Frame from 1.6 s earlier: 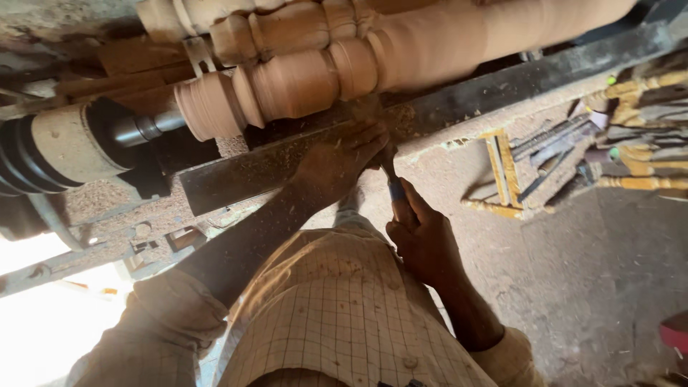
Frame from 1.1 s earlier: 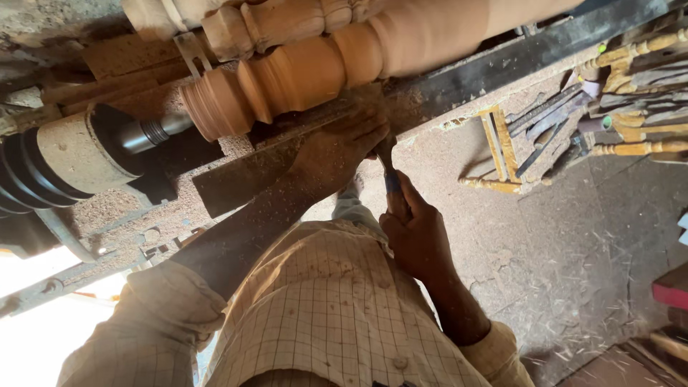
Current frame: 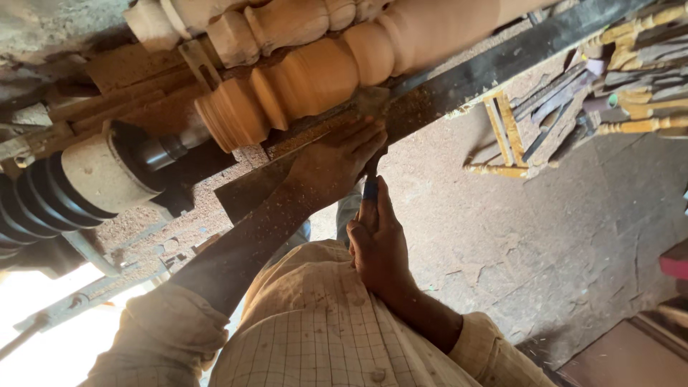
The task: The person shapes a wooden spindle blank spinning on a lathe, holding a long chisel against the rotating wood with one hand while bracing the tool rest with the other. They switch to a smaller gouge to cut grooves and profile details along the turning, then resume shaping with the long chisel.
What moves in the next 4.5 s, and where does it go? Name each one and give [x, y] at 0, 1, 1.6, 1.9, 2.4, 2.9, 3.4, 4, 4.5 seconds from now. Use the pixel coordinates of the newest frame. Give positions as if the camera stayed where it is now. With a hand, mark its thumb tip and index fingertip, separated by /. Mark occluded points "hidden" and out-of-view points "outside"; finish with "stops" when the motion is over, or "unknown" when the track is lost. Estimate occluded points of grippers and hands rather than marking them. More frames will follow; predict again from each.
wide flat chisel with blue-banded wooden handle: [372, 172] [419, 147] [435, 126] [414, 144] [405, 157] [388, 163] [385, 166] [393, 155] [404, 144]
left hand: [371, 165]/[383, 131] [397, 144]/[406, 121] [414, 130]/[412, 108] [398, 144]/[403, 116] [383, 146]/[398, 118] [371, 153]/[386, 127] [362, 164]/[368, 139] [371, 150]/[374, 135] [381, 142]/[376, 126]
right hand: [355, 225]/[381, 181] [442, 197]/[437, 153] [468, 164]/[444, 125] [437, 193]/[429, 149] [413, 211]/[420, 164] [387, 219]/[402, 174] [398, 213]/[401, 169] [421, 201]/[410, 158] [437, 179]/[422, 142]

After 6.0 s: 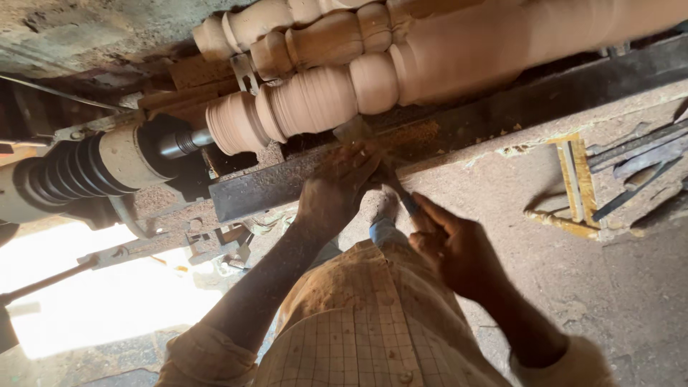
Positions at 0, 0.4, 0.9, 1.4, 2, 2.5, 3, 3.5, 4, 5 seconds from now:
wide flat chisel with blue-banded wooden handle: [398, 189] [411, 178] [421, 163] [405, 175] [426, 182] [449, 170] [445, 162] [424, 180] [412, 192] [401, 204]
left hand: [376, 184]/[375, 160] [386, 174]/[384, 155] [397, 164]/[389, 144] [387, 169]/[385, 151] [405, 179]/[414, 157] [404, 170]/[424, 148] [422, 152]/[422, 134] [397, 166]/[416, 144] [390, 171]/[412, 149] [374, 186]/[398, 166]
right hand: [414, 239]/[417, 198] [438, 223]/[434, 182] [456, 202]/[440, 160] [433, 230]/[425, 175] [435, 239]/[445, 192] [471, 222]/[470, 175] [468, 212]/[462, 163] [427, 236]/[442, 188] [404, 246]/[430, 199] [398, 255]/[418, 207]

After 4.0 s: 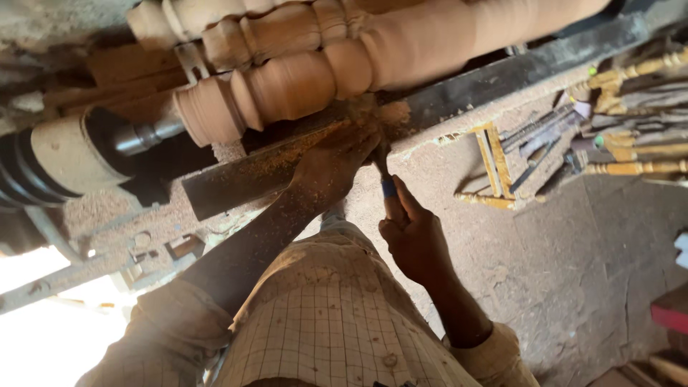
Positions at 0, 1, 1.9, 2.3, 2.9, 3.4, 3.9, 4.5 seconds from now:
wide flat chisel with blue-banded wooden handle: [384, 172] [374, 185] [362, 186] [351, 193] [338, 200] stops
left hand: [360, 155]/[379, 132] [346, 171]/[367, 149] [332, 174]/[352, 151] [318, 177]/[332, 155] [324, 180]/[332, 164] [315, 183]/[331, 161] [310, 182]/[326, 160] [311, 188]/[328, 160]
right hand: [384, 222]/[399, 178] [377, 233]/[388, 187] [374, 237]/[381, 190] [357, 243]/[369, 196] [337, 249]/[356, 207] [327, 250]/[350, 204] stops

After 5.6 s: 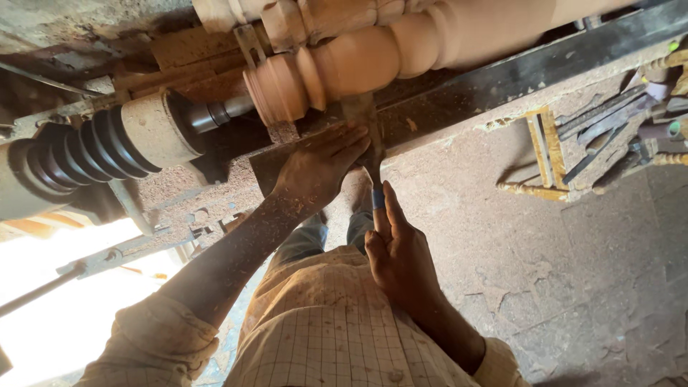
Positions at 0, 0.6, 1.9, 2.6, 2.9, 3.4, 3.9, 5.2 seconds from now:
wide flat chisel with blue-banded wooden handle: [375, 180] [423, 156] [389, 175] [392, 173] [410, 166] [418, 158] [430, 151] [426, 159]
left hand: [360, 164]/[366, 138] [393, 139]/[409, 120] [350, 163]/[379, 139] [368, 157]/[383, 134] [382, 153]/[396, 131] [396, 153]/[399, 130] [408, 143]/[409, 119] [403, 145]/[414, 129]
right hand: [371, 233]/[392, 183] [432, 208]/[439, 160] [384, 227]/[402, 179] [393, 222]/[408, 180] [417, 216]/[426, 172] [436, 207]/[436, 162] [451, 197]/[447, 153] [443, 209]/[443, 166]

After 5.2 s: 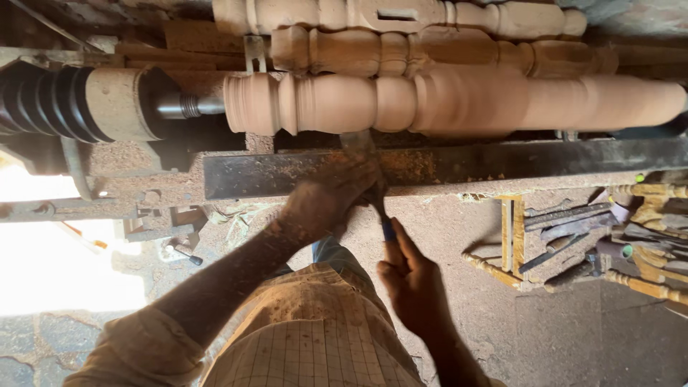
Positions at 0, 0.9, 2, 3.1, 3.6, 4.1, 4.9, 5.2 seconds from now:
wide flat chisel with blue-banded wooden handle: [382, 211] [419, 187] [406, 194] [361, 214] [292, 224] [310, 217] [328, 203] [336, 199]
left hand: [365, 191]/[378, 179] [393, 181]/[393, 164] [386, 188]/[384, 169] [345, 197]/[364, 182] [277, 207]/[286, 194] [287, 203]/[291, 185] [309, 202]/[305, 182] [311, 193]/[307, 180]
right hand: [383, 264]/[396, 222] [443, 230]/[434, 183] [427, 241]/[421, 188] [346, 269]/[375, 228] [281, 280]/[310, 231] [317, 273]/[328, 224] [354, 253]/[347, 205] [365, 242]/[352, 197]

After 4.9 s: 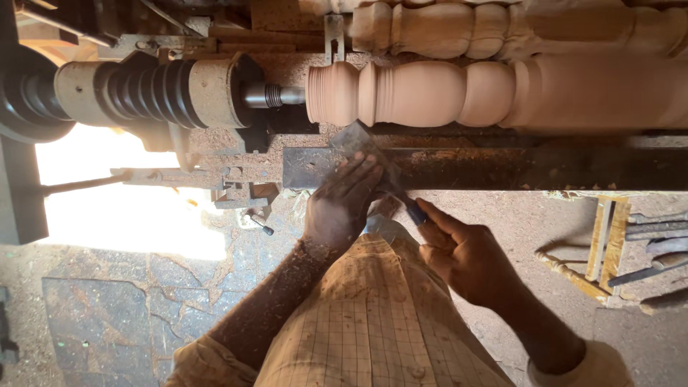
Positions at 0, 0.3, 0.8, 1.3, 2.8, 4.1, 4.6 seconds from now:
wide flat chisel with blue-banded wooden handle: [402, 196] [411, 192] [409, 191] [413, 188] [346, 219] [352, 214] [329, 196]
left hand: [382, 193]/[380, 172] [384, 183]/[382, 170] [382, 191]/[383, 171] [386, 185]/[385, 167] [339, 207]/[350, 185] [356, 202]/[378, 179] [336, 195]/[359, 173]
right hand: [424, 251]/[422, 200] [437, 241]/[428, 191] [436, 241]/[430, 191] [440, 238]/[429, 185] [324, 270]/[364, 234] [310, 253]/[363, 227] [271, 231]/[337, 201]

